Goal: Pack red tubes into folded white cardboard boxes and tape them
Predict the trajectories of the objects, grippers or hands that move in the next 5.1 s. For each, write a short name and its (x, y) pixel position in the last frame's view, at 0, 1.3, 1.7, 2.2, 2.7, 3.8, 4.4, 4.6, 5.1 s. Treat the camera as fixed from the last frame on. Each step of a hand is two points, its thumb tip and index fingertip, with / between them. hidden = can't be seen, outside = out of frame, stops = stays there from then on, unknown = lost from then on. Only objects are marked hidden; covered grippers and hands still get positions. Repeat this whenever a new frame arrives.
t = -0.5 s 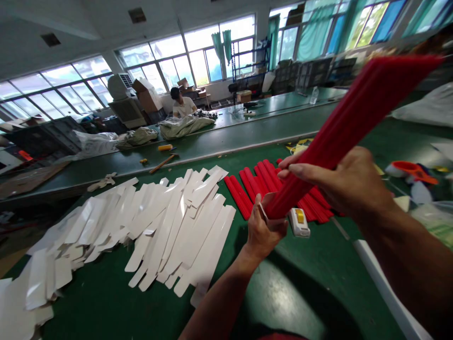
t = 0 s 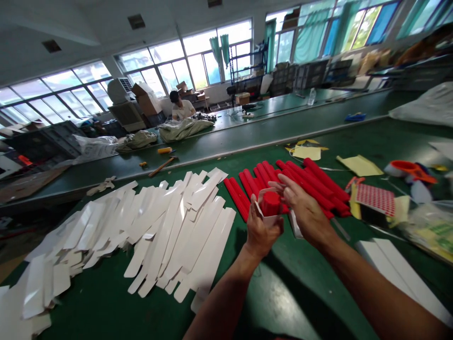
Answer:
left hand: (279, 218)/(255, 197) (263, 204)/(260, 190) (264, 199)/(266, 187) (266, 208)/(272, 195) (264, 207)/(270, 194) (265, 213)/(271, 197) (268, 214)/(275, 202) (271, 213)/(271, 192) (268, 213)/(261, 191)
right hand: (284, 191)/(277, 177) (273, 202)/(265, 189) (255, 210)/(261, 188) (255, 215)/(256, 194) (264, 222)/(262, 199) (301, 235)/(307, 240) (296, 226)/(299, 231) (282, 206)/(283, 210) (265, 205)/(275, 209)

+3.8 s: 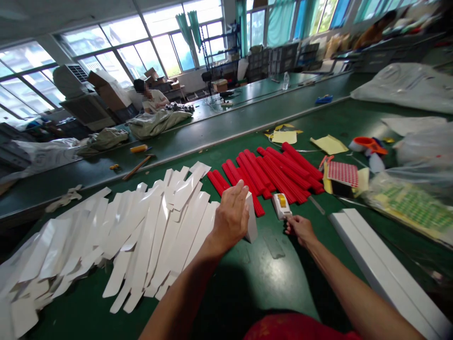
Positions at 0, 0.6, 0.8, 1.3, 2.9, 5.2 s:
white cardboard box: (251, 217) (249, 220) (250, 217) (245, 213) hidden (317, 243)
white cardboard box: hidden hidden hidden (190, 258) (190, 258) (209, 197)
left hand: (247, 207)/(251, 189) (249, 207)/(256, 194) (253, 205)/(250, 184) (249, 207)/(240, 185) (185, 238)/(183, 227) (230, 204)/(195, 193)
right hand: (284, 218)/(289, 221) (278, 212)/(282, 216) (262, 198)/(264, 202) (245, 199)/(256, 201) unknown

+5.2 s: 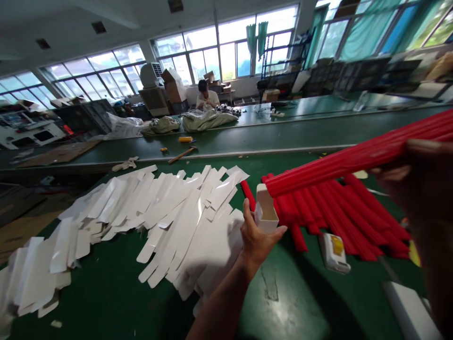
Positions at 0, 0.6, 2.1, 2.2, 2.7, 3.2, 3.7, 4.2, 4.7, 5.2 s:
red tube bundle: hidden outside (305, 224) hidden hidden hidden hidden hidden hidden hidden
white cardboard box: (267, 212) (289, 236) (304, 236) (305, 238) (307, 248) (309, 248) (306, 242) (322, 250) (336, 261) (331, 261)
left hand: (282, 228)/(245, 201) (302, 242)/(261, 212) (288, 223)/(285, 213) (286, 222)/(278, 205) (293, 228)/(294, 205) (293, 229)/(306, 219) (294, 230)/(298, 213) (290, 232)/(301, 217) (294, 237)/(305, 222) (294, 238)/(304, 222)

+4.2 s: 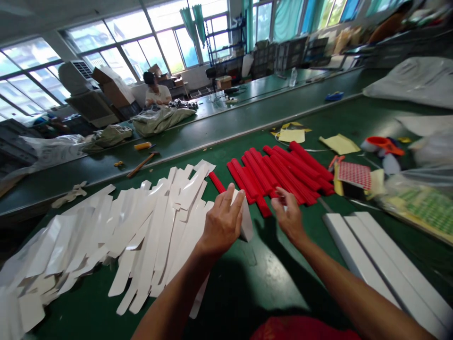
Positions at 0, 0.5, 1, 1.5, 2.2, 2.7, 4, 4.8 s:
white cardboard box: (245, 217) (250, 221) (248, 222) (245, 226) (242, 218) (241, 215) (348, 268) (336, 254)
white cardboard box: hidden hidden hidden hidden hidden hidden (213, 243) (235, 213)
left hand: (240, 208)/(245, 192) (243, 211)/(248, 196) (242, 212)/(247, 195) (242, 214)/(249, 199) (247, 214)/(236, 190) (246, 220)/(246, 197) (210, 257)/(208, 251) (232, 235)/(246, 227)
right hand: (275, 200)/(277, 188) (294, 204)/(293, 209) (293, 219)/(299, 223) (286, 224)/(294, 227) (242, 206)/(252, 200) (246, 208)/(254, 213) (332, 243)/(338, 239) (252, 242)/(256, 233)

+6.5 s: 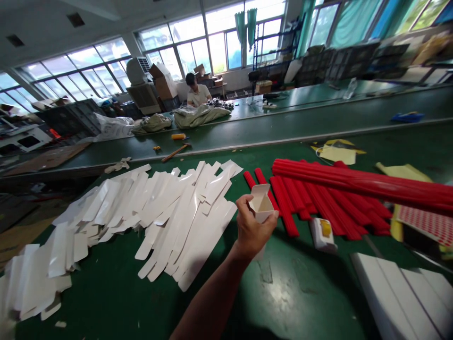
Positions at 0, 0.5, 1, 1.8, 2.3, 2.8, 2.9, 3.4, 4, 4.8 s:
red tube bundle: hidden hidden (365, 174) (296, 230) hidden hidden hidden hidden hidden hidden
white cardboard box: (262, 212) (272, 218) (291, 236) (281, 229) (281, 226) (281, 226) (279, 226) (277, 227) (279, 228) (290, 237)
left hand: (273, 213)/(252, 199) (282, 225)/(263, 205) (300, 236)/(284, 216) (294, 236)/(276, 207) (273, 209)/(271, 196) (280, 217)/(282, 198) (279, 215)/(282, 197) (278, 213)/(282, 199) (281, 224)/(290, 207) (280, 226)/(295, 210)

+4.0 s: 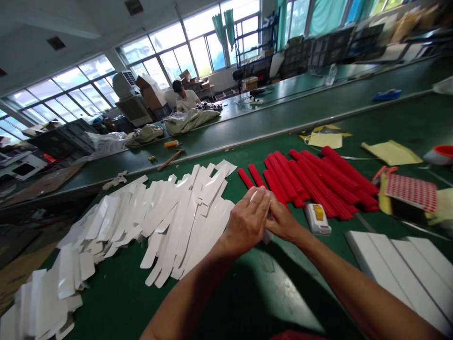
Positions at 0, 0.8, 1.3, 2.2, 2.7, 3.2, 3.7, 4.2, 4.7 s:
white cardboard box: (265, 217) (274, 223) (273, 223) (263, 220) (263, 213) (261, 210) (274, 224) (368, 301) hidden
left hand: (266, 213)/(272, 196) (266, 215)/(276, 198) (265, 216)/(275, 199) (261, 213)/(265, 197) (266, 212)/(259, 188) (263, 215)/(264, 194) (273, 221)/(261, 193) (221, 240)/(213, 229) (220, 247)/(212, 234)
right hand: (255, 215)/(252, 191) (326, 220)/(324, 224) (323, 221)/(327, 225) (294, 217)/(296, 221) (263, 203)/(269, 202) (263, 199)/(273, 206) (270, 224)/(274, 212) (349, 283)/(357, 272) unknown

